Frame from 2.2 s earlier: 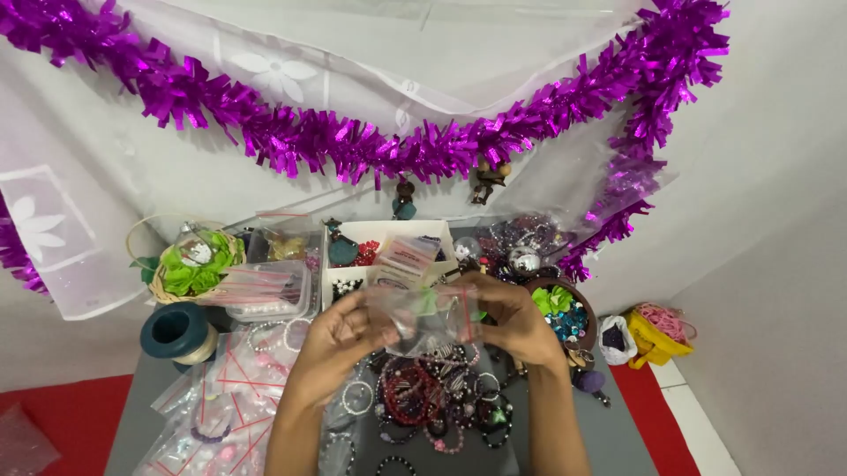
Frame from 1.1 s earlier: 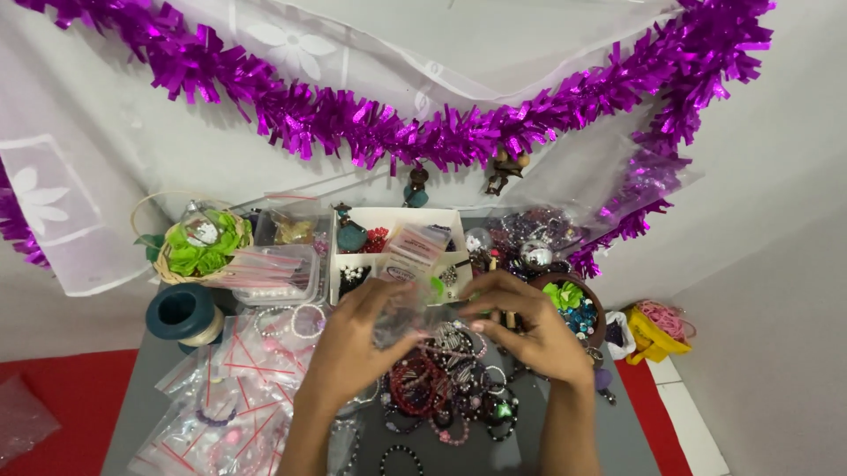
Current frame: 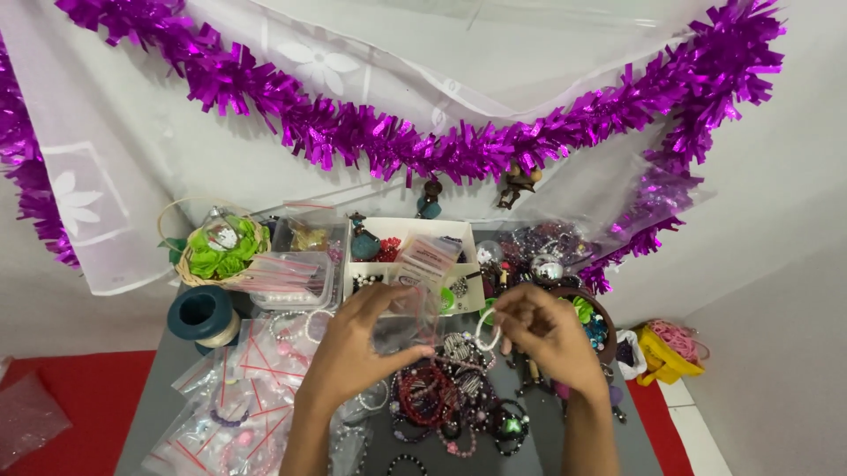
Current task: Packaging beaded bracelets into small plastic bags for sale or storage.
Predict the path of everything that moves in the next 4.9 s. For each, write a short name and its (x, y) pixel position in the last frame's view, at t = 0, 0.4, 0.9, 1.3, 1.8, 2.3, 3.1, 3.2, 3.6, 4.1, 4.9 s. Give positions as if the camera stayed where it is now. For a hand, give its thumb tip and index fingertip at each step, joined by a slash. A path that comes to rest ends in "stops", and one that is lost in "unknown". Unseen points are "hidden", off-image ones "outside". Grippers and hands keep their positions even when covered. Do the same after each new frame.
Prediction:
clear zip bag with red seal: (405, 321) (417, 336) (427, 335) (430, 330) (450, 323) (425, 277) (449, 309) (450, 311) (449, 314) (448, 326) (449, 331)
white bead bracelet: (487, 329) (471, 327) (456, 324) (438, 325) (439, 349) (429, 300) (447, 337) (446, 337) (448, 336) (452, 335) (452, 347)
left hand: (428, 355)/(415, 287) (437, 368)/(430, 306) (448, 370)/(432, 300) (454, 357)/(433, 301) (433, 354)/(443, 327) (417, 314)/(422, 294) (433, 341)/(447, 327) (431, 343)/(445, 330) (430, 346)/(441, 323) (423, 316)/(424, 302) (438, 322)/(436, 312)
right hand: (500, 320)/(495, 315) (487, 317)/(479, 308) (469, 320)/(470, 309) (466, 318)/(459, 312) (485, 313)/(477, 307) (463, 326)/(462, 317) (480, 289)/(474, 285) (482, 286)/(478, 281) (484, 292)/(482, 289) (466, 319)/(465, 299) (457, 316)/(457, 311)

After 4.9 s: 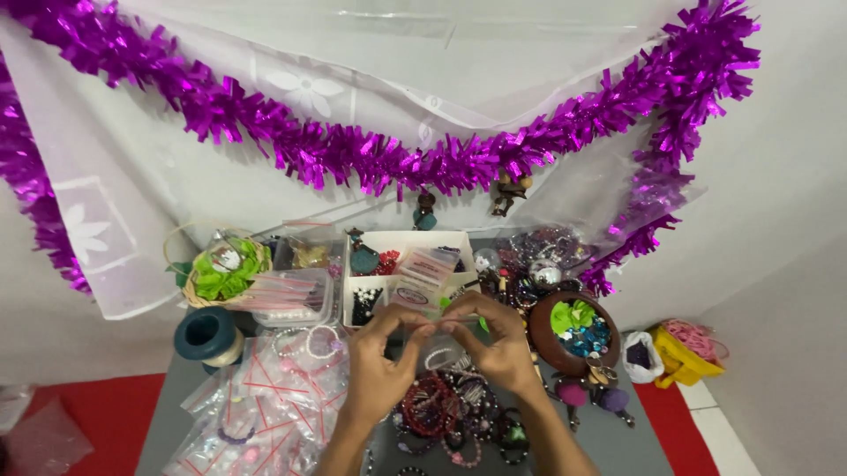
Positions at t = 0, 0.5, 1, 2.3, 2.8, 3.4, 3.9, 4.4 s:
clear zip bag with red seal: (439, 341) (436, 338) (435, 341) (417, 317) (408, 321) (364, 342) (292, 348) (287, 352)
white bead bracelet: (442, 357) (435, 352) (435, 357) (432, 343) (422, 348) hidden hidden (287, 336)
left hand: (429, 332)/(426, 323) (419, 329)/(421, 317) (426, 334)/(425, 318) (379, 303)/(382, 299) (373, 305)/(374, 299) (356, 337)/(360, 317) (265, 325)/(273, 321) (282, 340)/(267, 363)
right hand: (447, 326)/(446, 321) (445, 331)/(444, 316) (455, 331)/(453, 318) (460, 327)/(453, 326) (445, 340)/(444, 330) (460, 322)/(453, 314) (464, 315)/(456, 309) (464, 323)/(457, 316)

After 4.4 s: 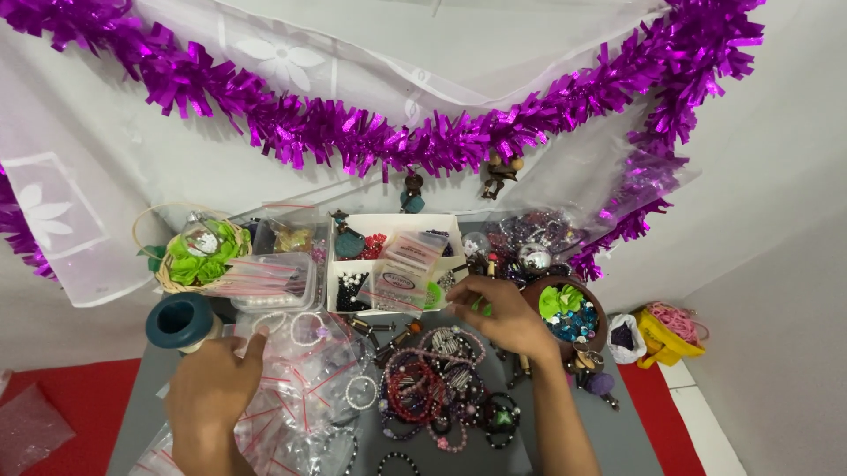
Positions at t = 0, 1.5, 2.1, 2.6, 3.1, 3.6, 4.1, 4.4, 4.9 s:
labelled pack of zip bags: (408, 270) (425, 276) (393, 287) (396, 291) (400, 296) (412, 301) (392, 301) (383, 298) (402, 298)
clear zip bag with red seal: hidden hidden hidden hidden hidden hidden (437, 318) (527, 270) (437, 324)
left hand: (263, 328)/(248, 352) (396, 316)/(411, 325) (366, 287)/(415, 269) (360, 285)/(421, 266) (372, 291)/(415, 272) (391, 292)/(431, 274) (359, 280)/(409, 285) (353, 281)/(405, 273) (367, 284)/(416, 288)
right hand: (454, 310)/(447, 303) (468, 275)/(455, 276) (446, 329)/(429, 321) (435, 334)/(436, 325) (440, 334)/(445, 339) (456, 330)/(463, 351) (460, 336)/(455, 325) (557, 290)/(544, 292) (426, 320)/(422, 312)

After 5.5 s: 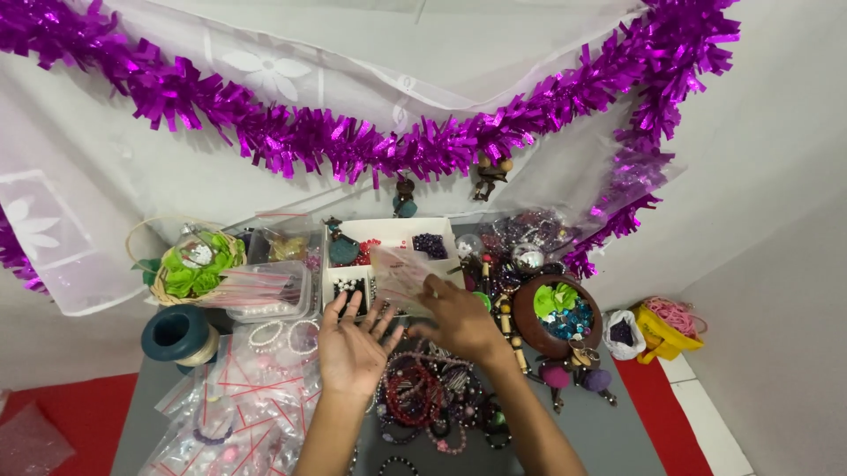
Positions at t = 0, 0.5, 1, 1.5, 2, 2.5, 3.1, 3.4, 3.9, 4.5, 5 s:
clear zip bag with red seal: (418, 299) (408, 279) (401, 310) (403, 326) (404, 329) (402, 309) (407, 309) (416, 300) (430, 316) (414, 306) (409, 338)
left hand: (344, 298)/(360, 288) (366, 302)/(367, 282) (409, 313)/(399, 308) (403, 318)/(395, 299) (407, 324)/(400, 307) (410, 320)/(408, 325) (394, 328)/(392, 351) (422, 333)/(420, 347) (390, 330)/(389, 317) (373, 320)/(373, 316) (440, 380)/(418, 291)
right hand: (408, 328)/(414, 301) (450, 291)/(436, 271) (413, 334)/(416, 294) (404, 330)/(412, 306) (415, 324)/(405, 311) (415, 320)/(415, 315) (442, 312)/(429, 312) (425, 319)/(421, 299) (456, 335)/(450, 303) (452, 327)/(449, 289) (432, 350)/(430, 314)

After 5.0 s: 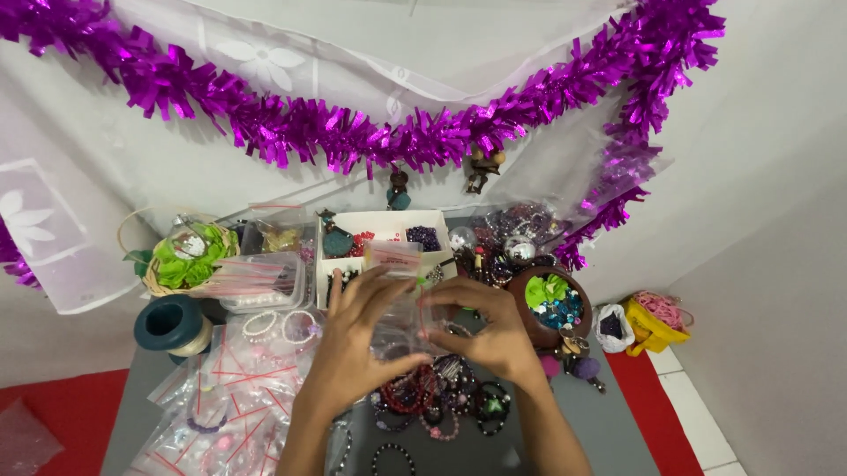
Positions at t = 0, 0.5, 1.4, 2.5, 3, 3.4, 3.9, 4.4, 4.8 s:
clear zip bag with red seal: (402, 324) (379, 313) (376, 307) (361, 304) (366, 304) (368, 305) stops
black bracelet with green charm: (491, 402) (491, 402) hidden (440, 420) (436, 425) (436, 425) (436, 425) hidden hidden
black bracelet with silver beads: hidden hidden hidden hidden hidden hidden (446, 343) (451, 344) (473, 358)
left hand: (433, 365)/(411, 277) (399, 337)/(377, 281) (394, 329)/(375, 282) (379, 327)/(354, 273) (383, 327)/(361, 278) (390, 329)/(366, 279) (386, 332)/(361, 274) (390, 338)/(368, 280) (391, 337)/(367, 278)
right hand: (425, 335)/(422, 300) (459, 335)/(457, 334) (457, 398)/(460, 399) (452, 389)/(433, 374) (465, 346)/(457, 349) (440, 350)/(425, 339) (453, 337)/(444, 332) (468, 328)/(458, 328) (461, 329)/(454, 314)

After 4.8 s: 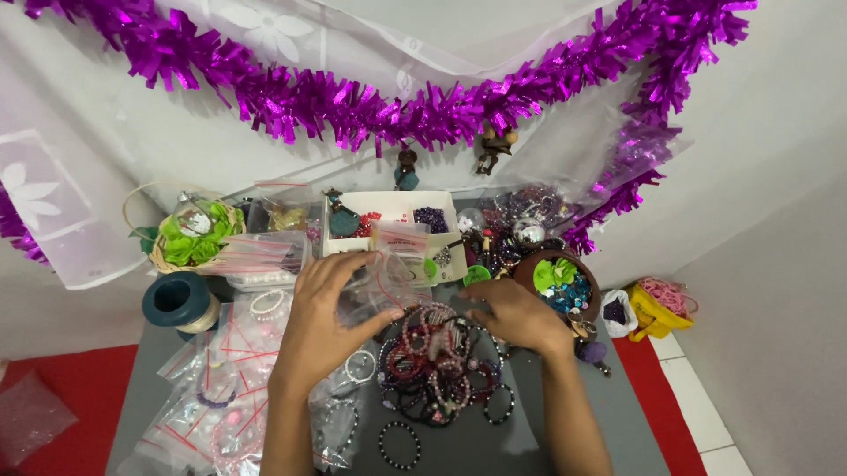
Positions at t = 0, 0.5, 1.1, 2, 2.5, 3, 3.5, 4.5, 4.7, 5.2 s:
clear zip bag with red seal: (379, 291) (383, 290) (373, 305) (379, 331) hidden hidden hidden hidden hidden hidden
pink bead strand: (430, 328) (445, 323) (463, 317) (461, 303) (452, 306) (411, 300) (387, 309) (427, 309) (427, 306) (424, 298)
left hand: (398, 318)/(375, 258) (403, 316)/(381, 256) (389, 337)/(370, 277) (413, 355)/(388, 349) (419, 322)/(423, 315) (408, 321)/(422, 263) (382, 307)/(398, 261) (411, 310)/(427, 293) (419, 308)/(434, 298) (415, 309)/(431, 286)
right hand: (469, 312)/(462, 297) (401, 341)/(415, 343) (477, 290)/(469, 288) (497, 269)/(484, 265) (493, 263)/(486, 255) (425, 385)/(396, 341) (401, 372)/(395, 364) (439, 293)/(423, 287) (425, 300)/(416, 284) (428, 303)/(430, 287)

